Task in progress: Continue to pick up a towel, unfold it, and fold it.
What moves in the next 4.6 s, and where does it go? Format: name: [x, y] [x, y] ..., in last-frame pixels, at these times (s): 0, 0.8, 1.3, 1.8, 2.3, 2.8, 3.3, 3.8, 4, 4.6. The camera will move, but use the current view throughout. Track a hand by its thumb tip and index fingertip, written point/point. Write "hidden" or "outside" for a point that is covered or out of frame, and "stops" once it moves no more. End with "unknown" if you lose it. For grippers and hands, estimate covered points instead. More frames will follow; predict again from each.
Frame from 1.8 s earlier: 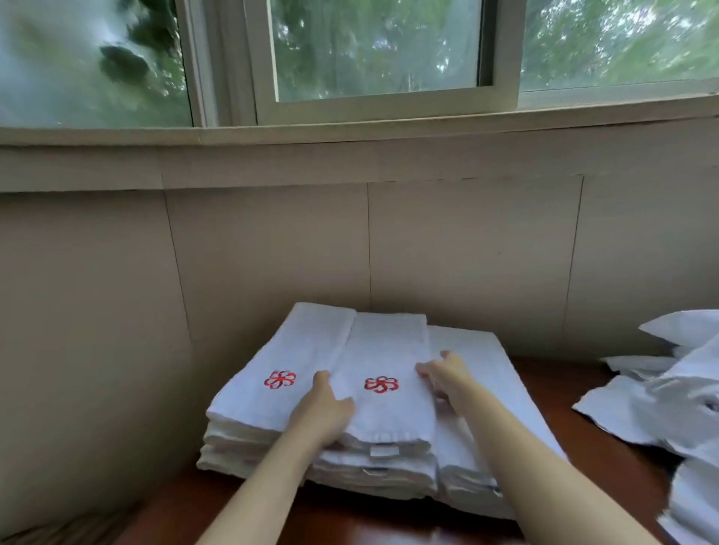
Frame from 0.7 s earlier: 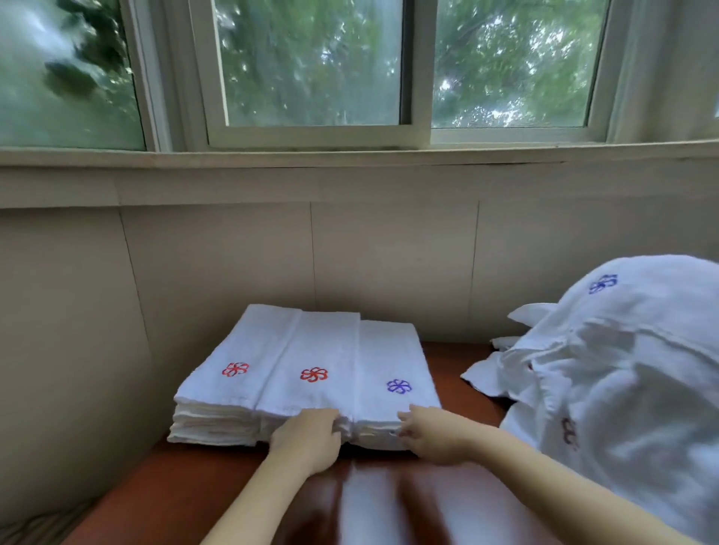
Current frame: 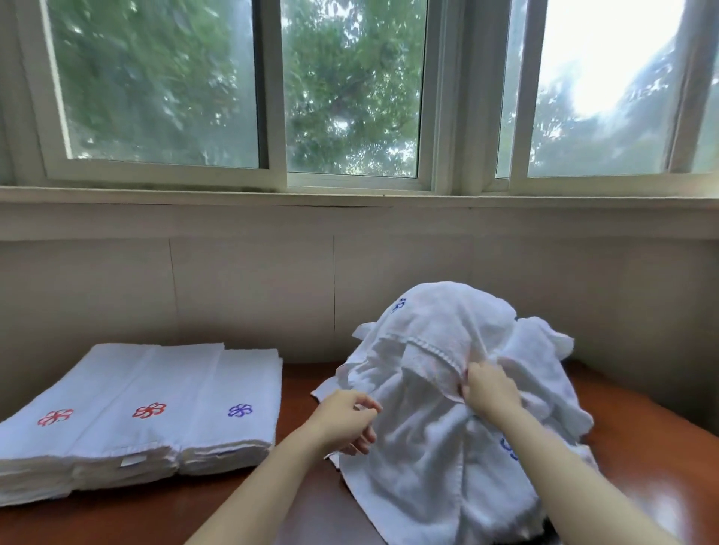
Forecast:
white towel with blue flower: [449, 320] [439, 362] [422, 426] outside outside outside outside [209, 457] outside outside
left hand: [368, 411]/[383, 412] [357, 426]/[364, 380] outside/[222, 469] outside outside outside/[221, 509] [55, 452]/[52, 456] outside outside outside
right hand: [465, 379]/[472, 374] [421, 449]/[411, 437] [444, 411]/[470, 422] outside outside outside [355, 446]/[358, 450] [363, 451]/[377, 461] outside outside

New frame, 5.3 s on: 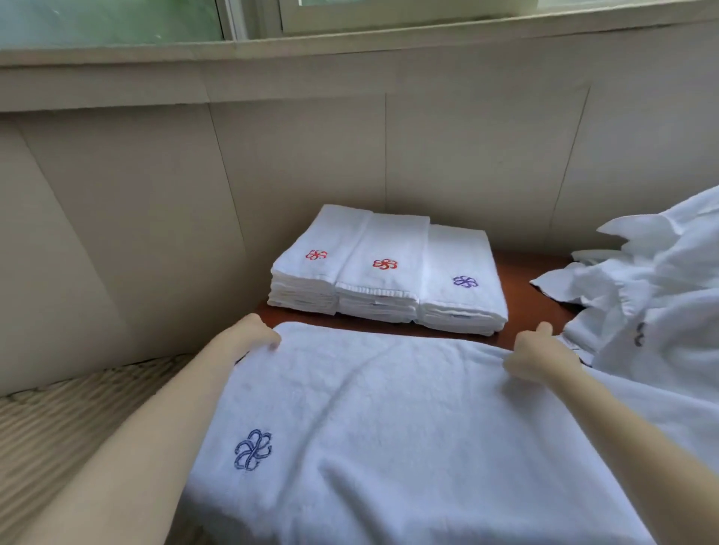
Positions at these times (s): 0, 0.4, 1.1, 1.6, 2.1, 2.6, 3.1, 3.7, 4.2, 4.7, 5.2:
white towel with blue flower: [433, 444] [415, 414] [461, 478] [459, 481] [454, 480] [469, 483] [483, 492] [470, 474] [468, 477] [480, 487] [434, 439]
left hand: [271, 347]/[263, 340] [235, 274]/[238, 269] [194, 398]/[209, 395] [531, 416]/[509, 395] [599, 484]/[645, 482] [582, 493]/outside outside [575, 461]/[548, 405] [589, 476]/[557, 412] [438, 411]/[418, 374] [333, 351]/[330, 330]
right hand: [523, 359]/[523, 358] [536, 296]/[531, 292] [532, 474]/[521, 469] [683, 499]/[702, 491] outside outside outside outside outside [545, 453]/[550, 414] [501, 385]/[509, 361]

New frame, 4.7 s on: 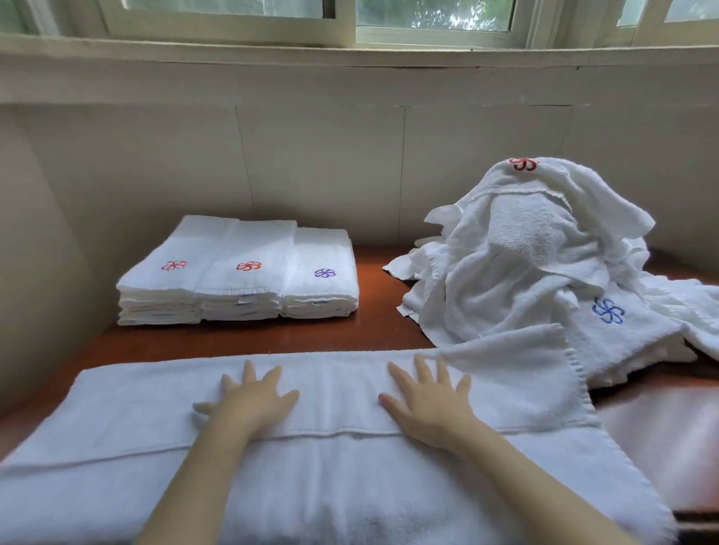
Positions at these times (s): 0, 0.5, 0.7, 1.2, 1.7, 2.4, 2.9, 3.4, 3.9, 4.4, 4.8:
white towel with blue flower: [337, 438] [302, 413] [303, 409] [321, 416] [313, 417] [302, 366] [336, 365] [334, 401] [336, 399] [342, 405] [350, 404]
left hand: [296, 384]/[281, 359] [194, 356]/[192, 337] [118, 354]/[114, 339] [132, 470]/[146, 443] outside [79, 337]/[80, 342] [193, 335]/[201, 327] [318, 369]/[329, 348] [324, 342]/[325, 347] [331, 357]/[339, 350] [172, 343]/[154, 327]
right hand: [381, 394]/[388, 365] [350, 351]/[360, 332] [370, 337]/[384, 323] [244, 424]/[237, 399] [265, 454]/[227, 427] [307, 320]/[314, 321] [345, 335]/[350, 330] [500, 426]/[469, 417] [556, 403]/[558, 410] [344, 404]/[363, 378] [322, 390]/[306, 357]

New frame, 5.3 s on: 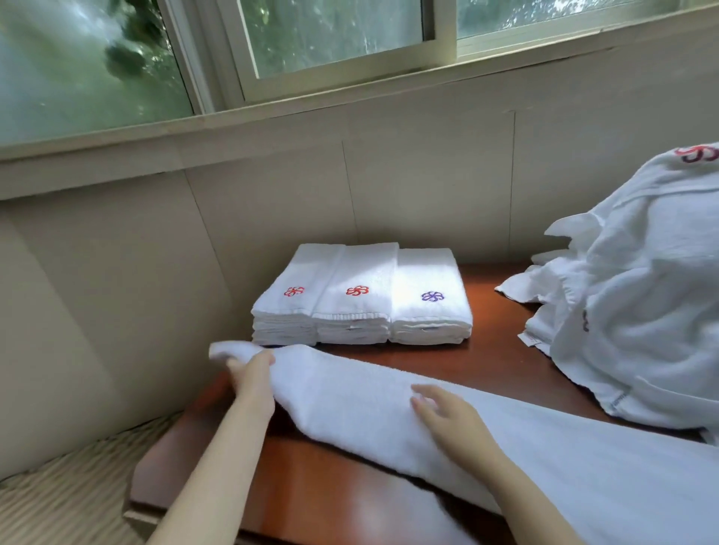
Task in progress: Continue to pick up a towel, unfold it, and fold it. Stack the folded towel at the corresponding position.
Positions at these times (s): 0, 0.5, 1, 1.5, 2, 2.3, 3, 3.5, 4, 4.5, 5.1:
white towel with blue flower: [466, 438] [535, 468] [589, 473] [590, 472] [558, 462] [556, 459] [562, 485] [460, 317] [427, 286] [434, 279] [425, 274]
left hand: [274, 357]/[254, 344] [420, 395]/[429, 378] [500, 428]/[485, 396] [466, 428]/[441, 434] [435, 408]/[429, 419] [422, 422]/[394, 418] [485, 416]/[487, 395] [412, 248]/[408, 225] [402, 281]/[390, 268] [407, 287]/[405, 282] [408, 352]/[406, 334]
right hand: [415, 390]/[406, 386] [522, 428]/[527, 431] outside outside [660, 461]/[655, 417] [609, 463]/[605, 424] [569, 415]/[562, 388] [481, 271]/[468, 243] [444, 268]/[446, 258] [446, 264]/[447, 261] [440, 362]/[428, 322]

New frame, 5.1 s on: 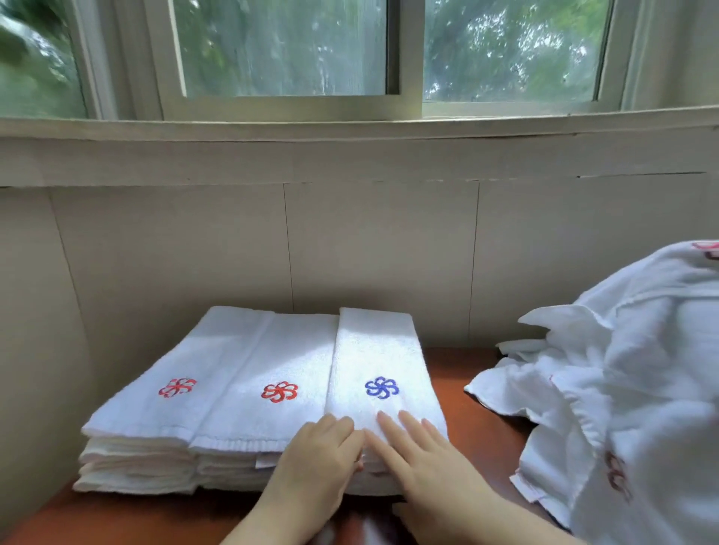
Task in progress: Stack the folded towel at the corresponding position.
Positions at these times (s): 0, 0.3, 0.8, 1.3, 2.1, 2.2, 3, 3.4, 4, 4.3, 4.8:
white towel with red flower: [688, 275] [688, 275] [717, 292] outside outside outside outside outside [398, 415] outside outside
left hand: [351, 511]/[349, 482] [441, 502]/[425, 478] [676, 387]/[687, 396] outside outside outside outside outside outside outside outside
right hand: [402, 536]/[383, 450] [552, 432]/[517, 384] outside outside outside outside outside outside outside outside outside

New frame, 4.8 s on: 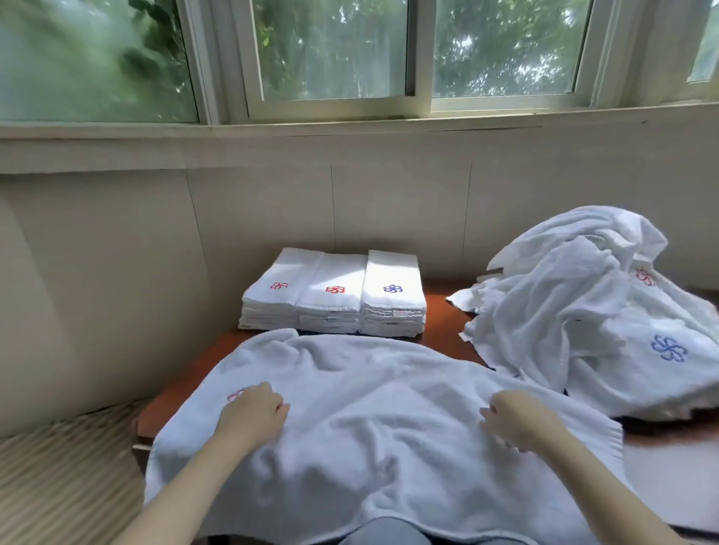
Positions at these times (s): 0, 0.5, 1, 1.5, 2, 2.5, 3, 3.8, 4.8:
white towel with red flower: [388, 438] [392, 430] [387, 426] [390, 412] [380, 422] [376, 432] [404, 423] [393, 431] [389, 427]
left hand: [282, 398]/[274, 415] [265, 351]/[268, 346] [234, 328]/[237, 326] [234, 355]/[247, 348] [208, 387]/[220, 369] [434, 384]/[432, 357] [437, 381]/[441, 349] [454, 416]/[459, 417] [458, 409]/[474, 411]
right hand: [488, 407]/[502, 426] [470, 368]/[465, 368] [469, 369]/[478, 366] [465, 357]/[457, 353] [450, 385]/[445, 371] [429, 419]/[427, 419] [509, 399]/[503, 397] [513, 411]/[495, 361] [608, 415]/[608, 402]

